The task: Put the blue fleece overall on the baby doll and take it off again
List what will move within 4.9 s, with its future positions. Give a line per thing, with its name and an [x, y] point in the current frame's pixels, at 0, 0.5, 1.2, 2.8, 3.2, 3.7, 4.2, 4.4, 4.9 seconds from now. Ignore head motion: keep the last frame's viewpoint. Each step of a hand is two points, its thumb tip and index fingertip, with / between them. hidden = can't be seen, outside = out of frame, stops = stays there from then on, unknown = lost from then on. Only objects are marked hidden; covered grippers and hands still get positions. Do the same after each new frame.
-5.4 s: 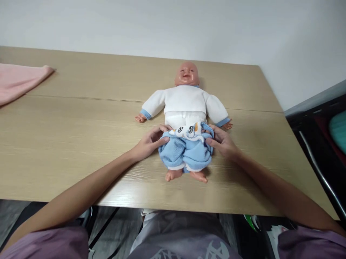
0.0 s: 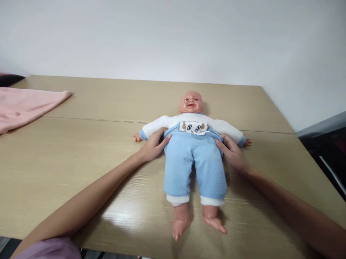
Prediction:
left hand: [173, 135]/[168, 139] [171, 132]/[170, 135] [169, 132]/[168, 137] [161, 134]/[163, 136] [166, 146]/[168, 145] [154, 133]/[157, 132] unknown
right hand: [215, 138]/[216, 145] [217, 135]/[211, 134] [220, 136]/[219, 139] unknown

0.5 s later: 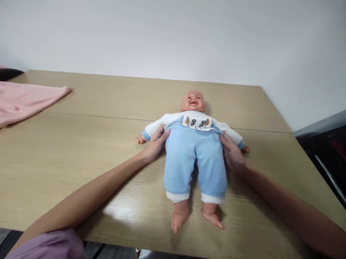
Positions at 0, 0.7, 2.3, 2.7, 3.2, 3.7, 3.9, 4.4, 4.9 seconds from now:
left hand: [172, 129]/[170, 132] [170, 129]/[168, 134] [162, 131]/[163, 133] [167, 143]/[169, 142] [155, 129]/[158, 129] unknown
right hand: [217, 133]/[211, 132] [219, 134]/[218, 137] unknown

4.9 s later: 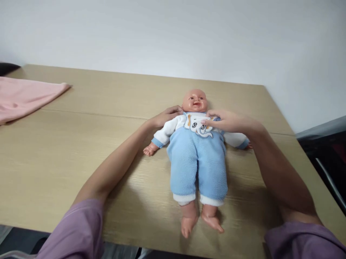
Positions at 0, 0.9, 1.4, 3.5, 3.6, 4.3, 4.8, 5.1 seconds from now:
left hand: [184, 116]/[181, 116] [166, 139]/[168, 139] [172, 122]/[173, 120] [216, 123]/[216, 122] [214, 122]/[216, 119] [208, 114]/[210, 110] [209, 117]/[211, 114] [210, 118]/[212, 115]
right hand: [195, 125]/[203, 126] [198, 125]/[200, 125] [213, 132]/[211, 121] unknown

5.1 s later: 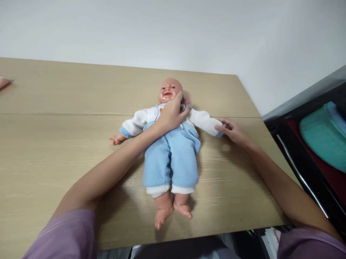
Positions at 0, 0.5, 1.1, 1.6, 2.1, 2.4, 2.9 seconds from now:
left hand: [186, 108]/[187, 104] [188, 107]/[189, 105] [200, 123]/[194, 122] [200, 123]/[195, 122] [198, 123]/[200, 116] [194, 122]/[201, 116] [200, 124]/[206, 113]
right hand: [213, 127]/[212, 123] [198, 139]/[196, 136] [195, 132]/[197, 132] [193, 131]/[192, 130] [207, 131]/[207, 126] [215, 132]/[218, 122] [208, 138]/[219, 127]

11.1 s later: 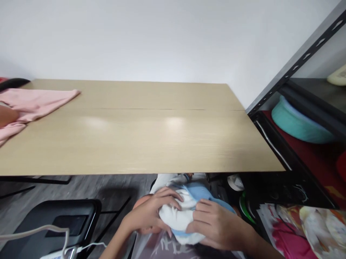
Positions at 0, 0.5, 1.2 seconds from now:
baby doll in white top: [183, 214] [185, 215] [185, 224]
blue fleece overall: [204, 201] [206, 203] [211, 215]
left hand: [175, 241]/[179, 213] [160, 223]/[165, 217] [169, 185]/[164, 193]
right hand: [189, 240]/[189, 232] [219, 218]/[220, 232] [173, 189]/[175, 189]

